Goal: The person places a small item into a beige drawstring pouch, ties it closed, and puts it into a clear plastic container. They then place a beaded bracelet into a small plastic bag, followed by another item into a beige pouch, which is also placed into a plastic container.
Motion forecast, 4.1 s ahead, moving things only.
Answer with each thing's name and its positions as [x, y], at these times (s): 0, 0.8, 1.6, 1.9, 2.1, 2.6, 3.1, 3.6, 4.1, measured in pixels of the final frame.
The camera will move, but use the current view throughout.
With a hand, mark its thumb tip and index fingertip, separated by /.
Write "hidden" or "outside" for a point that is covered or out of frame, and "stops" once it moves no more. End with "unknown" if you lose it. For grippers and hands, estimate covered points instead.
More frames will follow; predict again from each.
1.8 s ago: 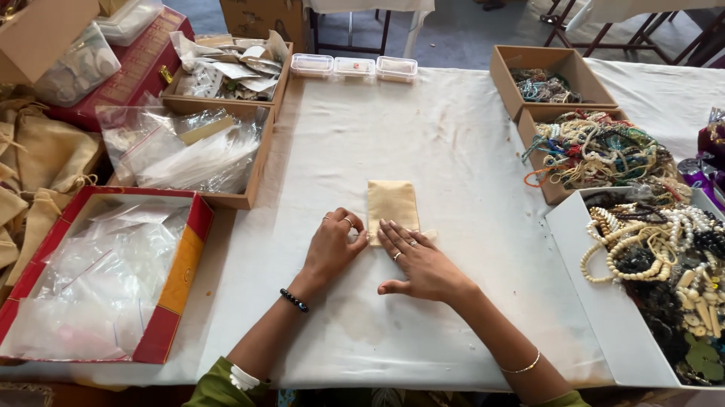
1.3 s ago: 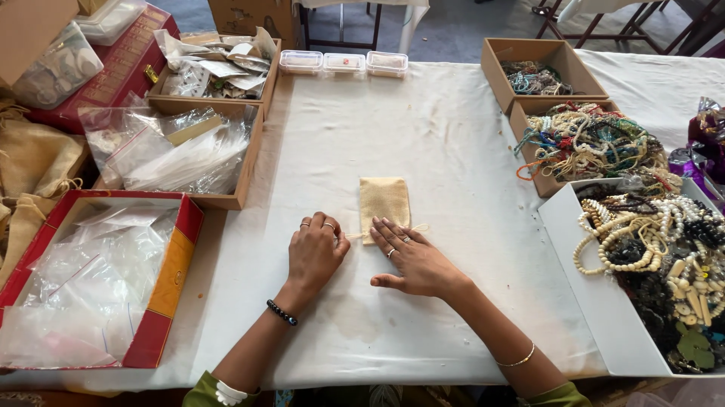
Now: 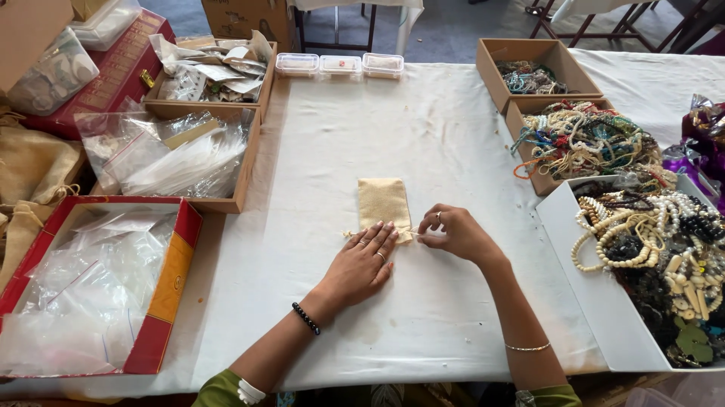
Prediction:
beige drawstring pouch: [384, 208] [381, 211] [382, 210] [384, 220] [384, 221] [385, 219] [387, 227] [387, 231] [399, 229]
left hand: [389, 262]/[392, 231] [365, 239]/[377, 228] [377, 250]/[376, 250] [380, 246]/[380, 245] [377, 237]/[380, 231] [383, 246]/[381, 233] [382, 233]/[378, 231] [376, 220]/[367, 205] [395, 254]/[398, 230]
right hand: [421, 240]/[422, 232] [410, 234]/[398, 231] [404, 253]/[390, 233] [406, 240]/[395, 229] [402, 234]/[394, 228] [414, 243]/[406, 234] [414, 223]/[410, 225] [405, 214]/[407, 218] [407, 212]/[413, 210]

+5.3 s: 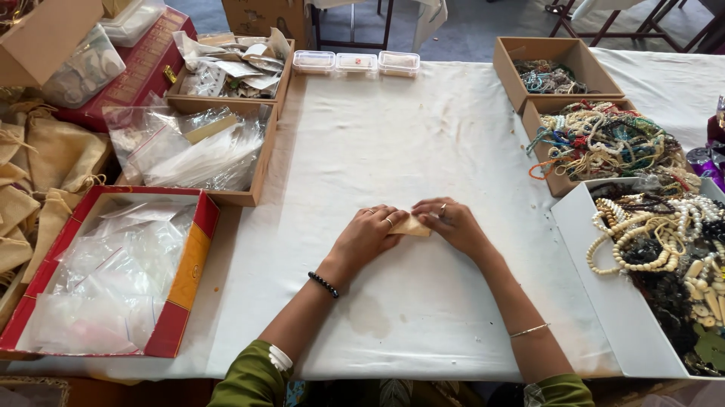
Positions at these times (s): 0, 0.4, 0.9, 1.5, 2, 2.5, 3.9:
beige drawstring pouch: [409, 225] [402, 215] [407, 210] [403, 208] [402, 212] [421, 222] [412, 225]
clear plastic container with red sticker: hidden hidden hidden outside outside [400, 222] [409, 224]
left hand: [403, 237]/[405, 213] [385, 208]/[378, 189] [83, 151]/[42, 142] outside outside [421, 196]/[416, 194] [388, 247]/[399, 219]
right hand: [420, 218]/[415, 211] [410, 213]/[417, 217] [416, 208]/[428, 206] [411, 207]/[424, 205] [411, 210]/[418, 209] [434, 210]/[429, 207] [453, 221]/[435, 220]

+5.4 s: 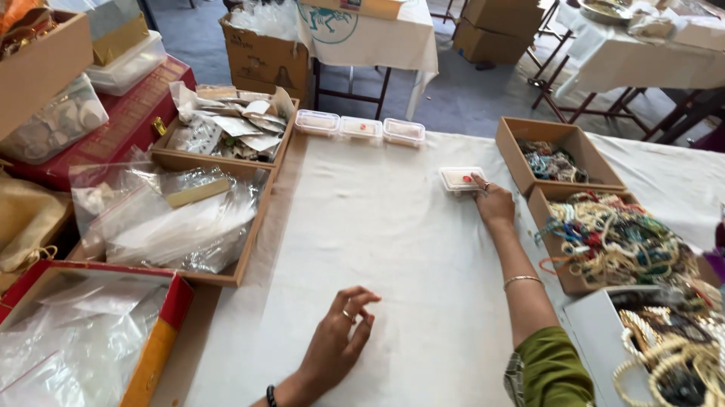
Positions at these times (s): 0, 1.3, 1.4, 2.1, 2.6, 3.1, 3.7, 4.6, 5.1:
clear plastic container with red sticker: [462, 180] [446, 145] stops
cream beaded strand: hidden hidden hidden [599, 243] [627, 213] [440, 349] [395, 337] [390, 334] [412, 385]
left hand: [370, 317]/[375, 296] [374, 333]/[382, 316] [375, 338]/[384, 322] [380, 349]/[389, 346] [383, 329]/[383, 330] [415, 368]/[413, 309] [344, 308]/[382, 289] [352, 323]/[385, 302] [395, 370]/[429, 387]
right hand: [470, 192]/[472, 173] [532, 167]/[537, 171] [554, 176]/[556, 180] [596, 242]/[605, 238] [680, 177]/[686, 174] [476, 313]/[478, 306] [439, 338]/[432, 333] [419, 355]/[416, 353] [419, 344]/[419, 337]

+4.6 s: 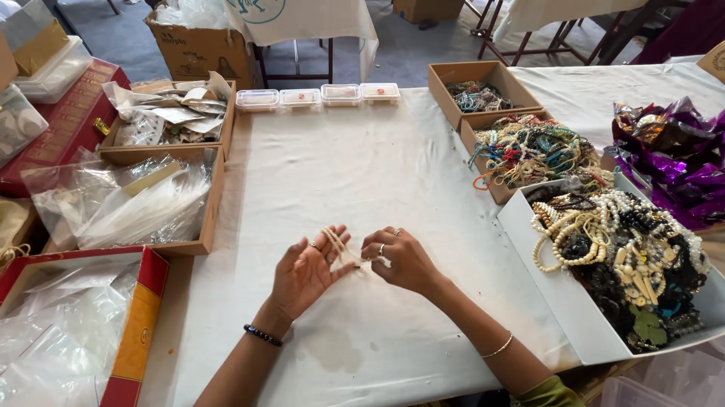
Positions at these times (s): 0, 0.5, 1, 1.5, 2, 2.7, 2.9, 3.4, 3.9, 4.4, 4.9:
cream beaded strand: [342, 248] [367, 282] [343, 245] [350, 261] [356, 266] [358, 261] [358, 264] [354, 259] [360, 257] stops
left hand: [302, 238]/[335, 225] [345, 268]/[381, 281] [340, 255]/[346, 229] [356, 272]/[352, 255] [355, 279]/[356, 263] [359, 271]/[349, 241] [356, 274]/[347, 240] [350, 269]/[337, 237] [145, 273]/[149, 266] [53, 313]/[73, 294] [50, 319]/[64, 306]
right hand: [372, 262]/[368, 259] [370, 253]/[369, 247] [362, 268]/[365, 261] [356, 268]/[357, 262] [364, 274]/[343, 254] [363, 268]/[354, 239] [367, 268]/[357, 237] [364, 259]/[360, 246] [369, 252]/[366, 242] stops

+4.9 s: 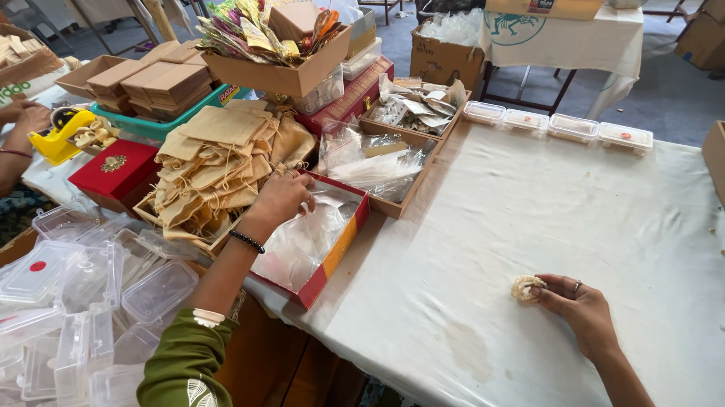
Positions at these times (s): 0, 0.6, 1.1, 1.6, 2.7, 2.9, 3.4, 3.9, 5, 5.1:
cream beaded strand: [527, 288] [561, 296] [551, 300] [547, 295] [551, 286] [557, 285] [561, 284] [555, 288] [548, 284] [548, 284]
small clear plastic bag: [316, 208] [441, 235] [516, 309] [526, 284] [526, 289] [528, 287] [540, 294] [533, 296] [530, 294] [526, 289]
left hand: [303, 215]/[312, 211] [437, 223]/[437, 217] [527, 290]/[531, 285] [518, 274]/[520, 260] [521, 278]/[522, 276] [523, 282]/[522, 275] [535, 314]/[558, 278] [534, 315]/[549, 273] [530, 306]/[540, 276] [526, 298]/[535, 268]
right hand: [540, 290]/[540, 280] [567, 290]/[563, 273] [556, 293]/[542, 290] [543, 292]/[540, 294] [529, 288]/[542, 285] [534, 283]/[543, 281] [544, 288]/[548, 285] [537, 292]/[541, 292] [542, 292]/[533, 287] [545, 287]/[536, 280]

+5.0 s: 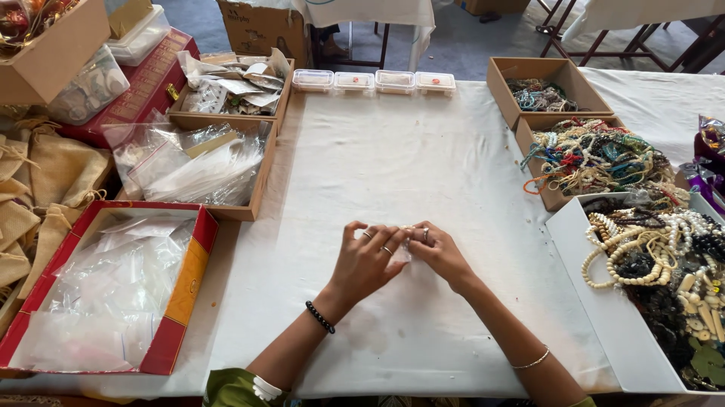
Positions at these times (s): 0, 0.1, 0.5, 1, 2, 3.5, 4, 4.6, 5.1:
cream beaded strand: [412, 234] [411, 234] [424, 233] [415, 231] [403, 245] [392, 252] [383, 248] [391, 252] [483, 238]
small clear plastic bag: [400, 250] [396, 247] [391, 238] [392, 243] [397, 247] [391, 252] [383, 246] [390, 247] [476, 233]
left hand: [403, 261]/[403, 232] [398, 256]/[396, 226] [398, 252]/[388, 220] [407, 259]/[395, 227] [406, 264]/[396, 230] [405, 263]/[400, 231] [397, 252]/[385, 214] [400, 247]/[392, 223] [360, 214]/[401, 221]
right hand: [409, 243]/[401, 241] [410, 238]/[402, 235] [426, 235]/[418, 222] [424, 229]/[420, 216] [407, 242]/[405, 231] [404, 248]/[402, 239] [396, 250]/[396, 240] [406, 242]/[406, 235] [448, 227]/[444, 225]

